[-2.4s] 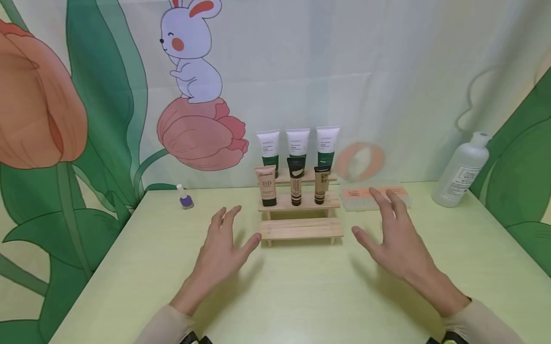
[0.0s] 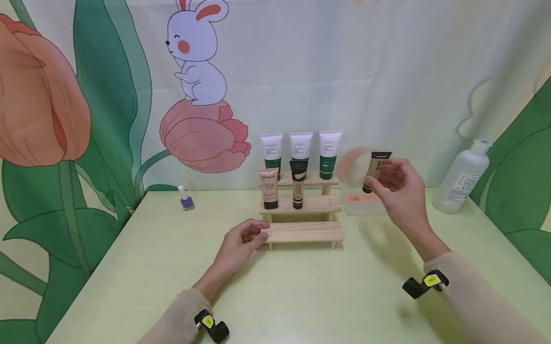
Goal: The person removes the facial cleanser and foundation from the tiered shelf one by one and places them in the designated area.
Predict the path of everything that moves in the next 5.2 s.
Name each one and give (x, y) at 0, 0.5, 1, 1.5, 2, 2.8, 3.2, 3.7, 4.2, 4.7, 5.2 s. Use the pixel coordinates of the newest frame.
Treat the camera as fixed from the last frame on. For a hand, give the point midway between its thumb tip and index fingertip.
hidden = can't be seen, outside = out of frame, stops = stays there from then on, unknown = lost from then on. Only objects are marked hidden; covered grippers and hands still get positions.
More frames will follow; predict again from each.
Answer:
gold foundation tube with black cap: (375, 171) (437, 168) (468, 184) (470, 212) (457, 231) (453, 233) (457, 234) stops
right hand: (366, 172) (422, 169) (451, 183) (454, 206) (442, 223) (438, 226) (455, 218) (453, 211) (401, 193) (341, 184) (302, 183)

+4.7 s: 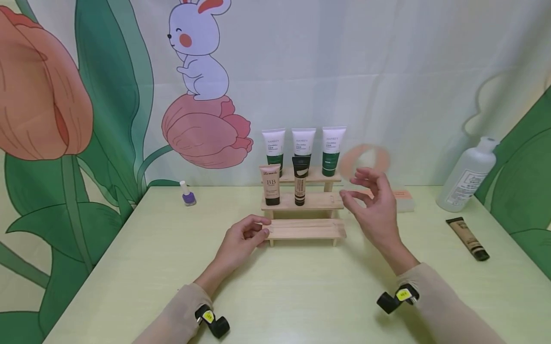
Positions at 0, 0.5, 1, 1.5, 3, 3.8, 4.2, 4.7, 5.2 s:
black and beige foundation tube: (300, 181) (300, 181) (301, 180) (329, 173) (442, 204) (431, 227) (427, 230) (426, 232) (432, 235)
right hand: (343, 181) (304, 180) (298, 181) (325, 174) (429, 202) (420, 225) (416, 229) (413, 229) (432, 218)

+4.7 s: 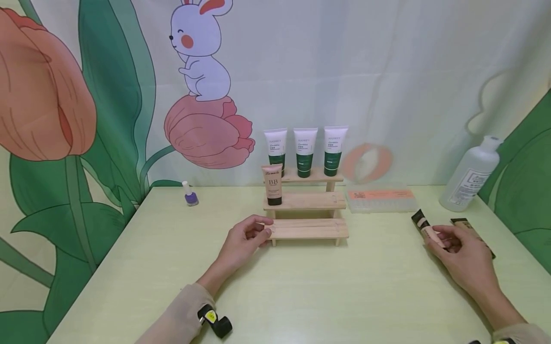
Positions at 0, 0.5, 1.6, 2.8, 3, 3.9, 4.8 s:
black and beige foundation tube: (430, 232) (436, 235) (444, 246) stops
pink BB cream tube: (273, 184) (273, 184) (273, 184) (273, 184) (274, 186) (357, 183) (400, 222)
right hand: (417, 229) (436, 218) (345, 182) (275, 181) (275, 182) (351, 176) (389, 211)

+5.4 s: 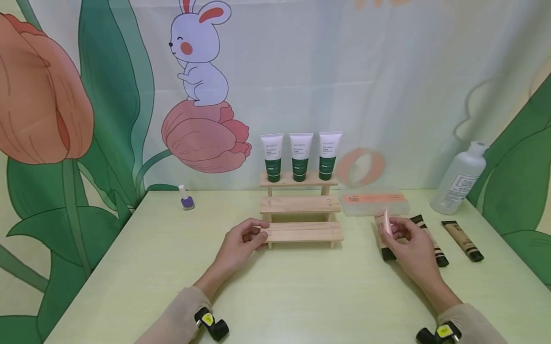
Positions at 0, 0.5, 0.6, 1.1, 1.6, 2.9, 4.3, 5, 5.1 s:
white and green facial cleanser tube: (328, 156) (328, 156) (328, 156) (328, 156) (328, 156) (328, 154) (393, 155) (445, 168) (452, 171)
right hand: (374, 220) (375, 222) (377, 221) (380, 215) (356, 180) (325, 155) (384, 156) (432, 168) (440, 171)

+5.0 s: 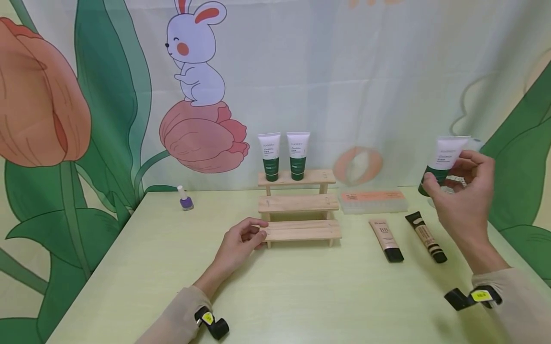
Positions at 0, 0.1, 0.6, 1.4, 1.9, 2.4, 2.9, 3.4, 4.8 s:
white and green facial cleanser tube: (442, 164) (449, 167) (479, 200) (507, 271) (499, 280) (492, 288) (492, 289) stops
right hand: (429, 165) (437, 168) (465, 198) (490, 258) (482, 269) (478, 277) (480, 278) (491, 267) (327, 157)

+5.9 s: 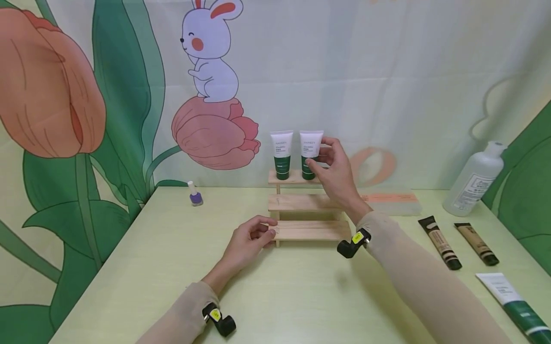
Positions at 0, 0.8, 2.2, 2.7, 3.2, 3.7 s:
white and green facial cleanser tube: (310, 155) (332, 145) (440, 140) (477, 166) (487, 215) (490, 263)
right hand: (308, 152) (329, 143) (428, 139) (464, 161) (473, 205) (470, 245)

